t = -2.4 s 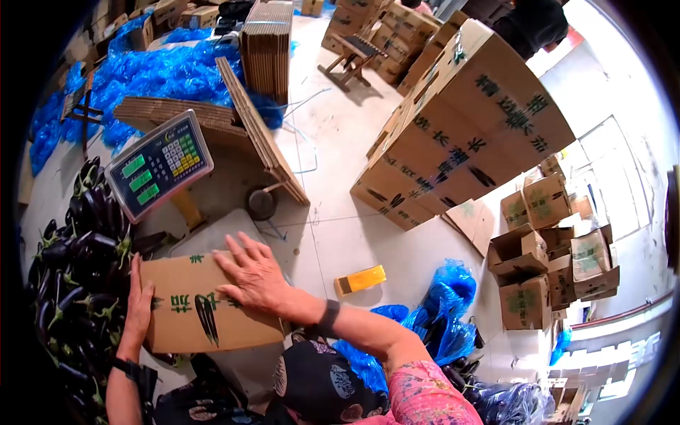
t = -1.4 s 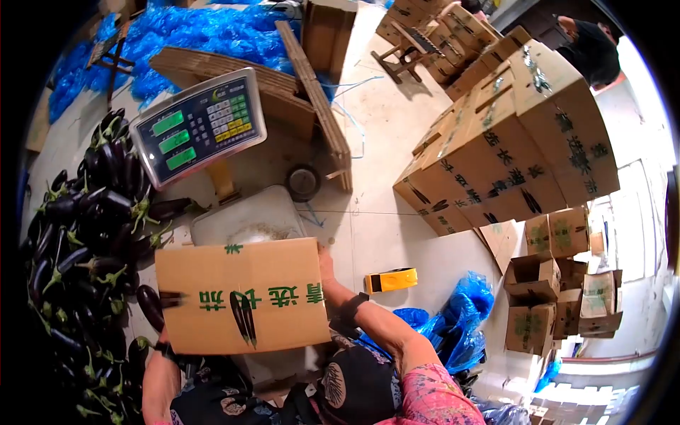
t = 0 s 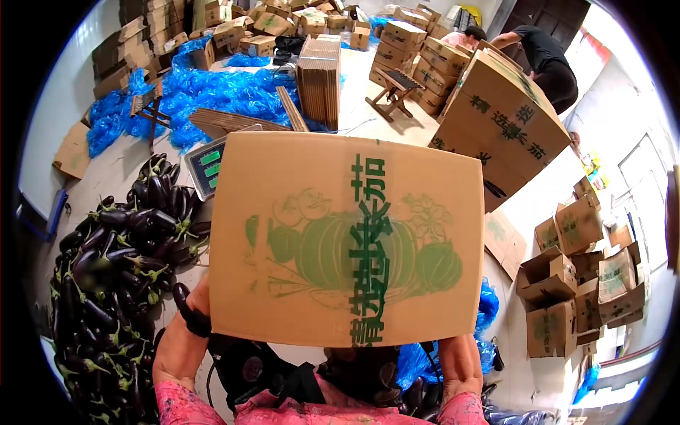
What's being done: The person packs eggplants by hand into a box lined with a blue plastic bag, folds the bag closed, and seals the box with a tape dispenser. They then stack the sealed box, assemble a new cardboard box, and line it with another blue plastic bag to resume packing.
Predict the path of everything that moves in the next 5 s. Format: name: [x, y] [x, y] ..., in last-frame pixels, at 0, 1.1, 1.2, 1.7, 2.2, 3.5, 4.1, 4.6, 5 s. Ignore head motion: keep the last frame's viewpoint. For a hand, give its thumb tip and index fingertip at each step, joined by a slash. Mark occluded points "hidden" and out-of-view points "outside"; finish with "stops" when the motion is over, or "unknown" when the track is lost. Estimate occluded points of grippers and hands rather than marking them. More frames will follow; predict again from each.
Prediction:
sealed cardboard box of eggplants: [345, 239] [342, 301] [345, 308] [362, 357] [371, 315] [535, 74] [533, 68] [546, 68] [546, 68]
empty folding cardboard box: [294, 109] [294, 109] [294, 109] [294, 109] [294, 109] [294, 109] [294, 109] [294, 109] [309, 132]
bunch of flattened cardboard boxes: [288, 112] [288, 112] [288, 112] [288, 112] [288, 112] [288, 112] [288, 112] [288, 112] [302, 133]
left hand: [236, 254]/[249, 253] [229, 293]/[243, 289] [230, 294]/[245, 291] [234, 298]/[250, 294] [258, 284]/[274, 280] [506, 2]/[506, 21] [505, 55]/[500, 38] [355, 101]/[355, 104] [305, 149]/[300, 162]
right hand: [416, 285]/[399, 276] [481, 296]/[465, 290] [483, 304]/[468, 297] [495, 358]/[483, 350] [496, 344]/[483, 334] [636, 164]/[614, 136] [564, 129]/[571, 130] [481, 174]/[484, 167] [319, 163]/[330, 160]

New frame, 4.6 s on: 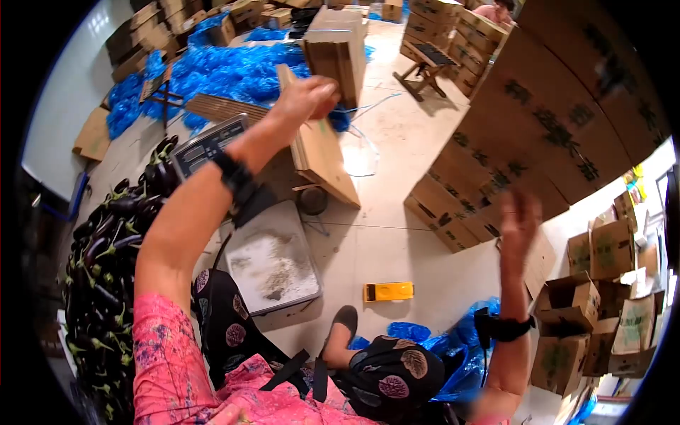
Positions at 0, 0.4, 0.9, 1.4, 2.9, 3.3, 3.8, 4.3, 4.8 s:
empty folding cardboard box: [322, 154] [293, 127] [296, 127] [328, 143] [171, 304] [169, 311] [171, 294] [197, 285] [201, 277]
bunch of flattened cardboard boxes: [300, 147] [285, 128] [286, 126] [289, 117] [239, 148] stops
left hand: [333, 85]/[338, 88] [285, 144]/[285, 157] [309, 147]/[304, 156] [302, 136]/[290, 138] [147, 211]/[151, 196] [135, 229]/[145, 209] [139, 255]/[134, 233] [168, 253]/[166, 246] [204, 259]/[202, 253]
right hand: [508, 196]/[515, 186] [305, 158]/[324, 152] [321, 152]/[335, 144] [360, 168]/[377, 160] [210, 360]/[215, 327] [218, 334]/[231, 330] [235, 263]/[249, 268] [234, 290]/[224, 272] [247, 284]/[221, 259]

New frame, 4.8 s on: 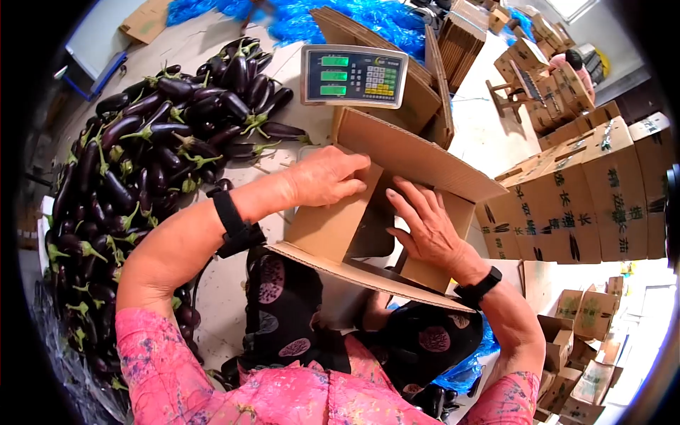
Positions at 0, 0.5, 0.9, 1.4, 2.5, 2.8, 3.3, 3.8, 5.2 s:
empty folding cardboard box: [382, 207] [378, 211] [381, 212] [391, 202] [357, 218] [355, 224] [358, 226] [355, 215] [308, 196]
yellow tape dispenser: [443, 271] [443, 271] [443, 271] [443, 271] [443, 271] [443, 271] [432, 269] [501, 191] [385, 197]
left hand: [367, 184]/[356, 175] [283, 253]/[291, 199] [228, 227]/[235, 210] [326, 162]/[311, 117] [322, 140]/[323, 139] [337, 139]/[333, 142] [332, 138]/[331, 141] [326, 138]/[327, 139] [338, 182]/[354, 185]
right hand: [397, 229]/[390, 193] [376, 235]/[347, 217] [380, 233]/[348, 214] [389, 225]/[374, 198] [394, 241]/[398, 201] [468, 215]/[473, 202] [434, 281]/[443, 274] [476, 237]/[491, 186] [390, 237]/[407, 179]

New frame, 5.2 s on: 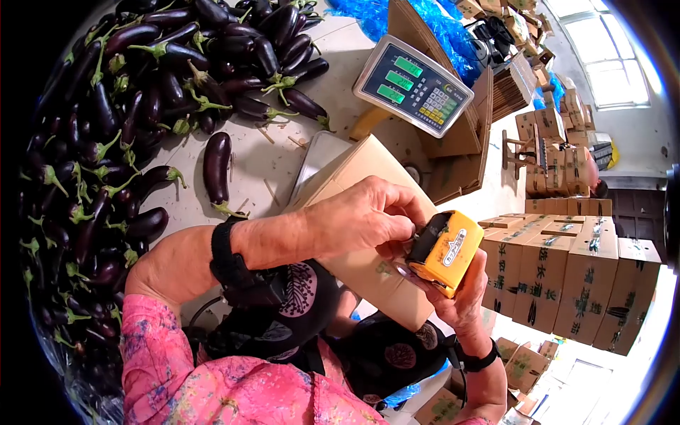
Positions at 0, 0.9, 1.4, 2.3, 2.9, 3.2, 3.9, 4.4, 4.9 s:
empty folding cardboard box: [367, 218] [367, 218] [367, 218] [367, 218] [367, 218] [346, 216] [339, 213] [355, 218] [386, 241]
yellow tape dispenser: [441, 252] [451, 250] [434, 244] [416, 256] [418, 248] [410, 240] [411, 239] [416, 240] [445, 268]
left hand: [415, 228]/[425, 235] [407, 232]/[411, 243] [413, 224]/[407, 232] [266, 99]/[268, 108] [283, 118]/[285, 127] [301, 160]/[298, 164] [318, 155]/[320, 140] [363, 130]/[365, 123] [395, 176]/[400, 162]
right hand: [421, 282]/[458, 236] [418, 279]/[458, 242] [411, 276]/[455, 232] [414, 284]/[447, 246] [412, 276]/[444, 239] [405, 270]/[437, 232] [400, 263]/[428, 234] [411, 269]/[441, 234] [446, 296]/[474, 270]

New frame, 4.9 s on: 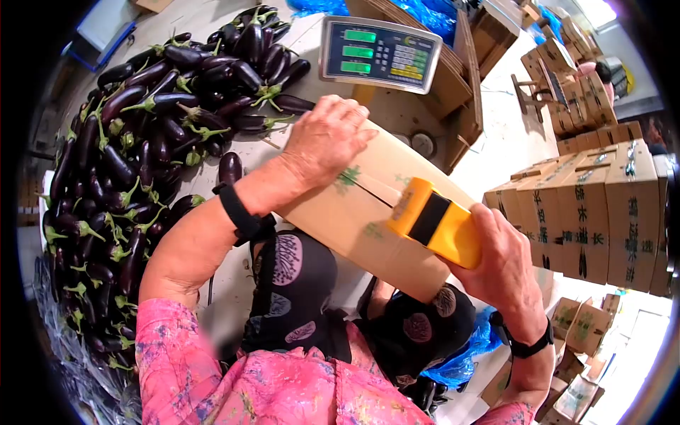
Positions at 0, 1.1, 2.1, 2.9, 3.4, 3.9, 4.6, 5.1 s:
empty folding cardboard box: [372, 207] [404, 221] [410, 226] [416, 222] [419, 213] [368, 201] [369, 211] [345, 214]
yellow tape dispenser: [436, 222] [450, 263] [436, 272] [428, 266] [437, 287] stops
left hand: [362, 140]/[366, 125] [430, 180]/[427, 163] [425, 195]/[434, 163] [433, 194]/[436, 162] [431, 174]/[437, 155] [335, 113]/[320, 90] [262, 109]/[279, 117] [323, 159]/[318, 161]
right hand: [448, 254]/[471, 217] [458, 281]/[478, 258] [443, 284]/[458, 272] [431, 273]/[446, 266] [475, 211]/[469, 193] [439, 198]/[429, 198] [429, 283]/[439, 281] [408, 201]/[441, 165]

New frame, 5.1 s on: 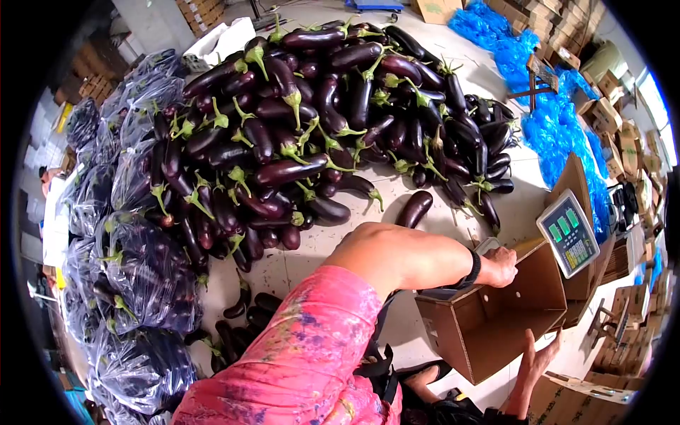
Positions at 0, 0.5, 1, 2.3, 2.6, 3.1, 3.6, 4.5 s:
empty folding cardboard box: [494, 313] [492, 303] [475, 298] [493, 306] stops
blue plastic bag: hidden hidden hidden [398, 423] outside outside [532, 417] [543, 329]
left hand: [511, 272]/[504, 269] [487, 248]/[481, 243] [463, 253]/[454, 263] [514, 338]/[516, 327] [506, 413]/[511, 411] outside [515, 345]/[519, 339] [565, 305]/[561, 314]
right hand: [534, 334]/[562, 326] [528, 347]/[519, 343] [497, 328]/[492, 326] outside outside outside outside [452, 380]/[462, 364]

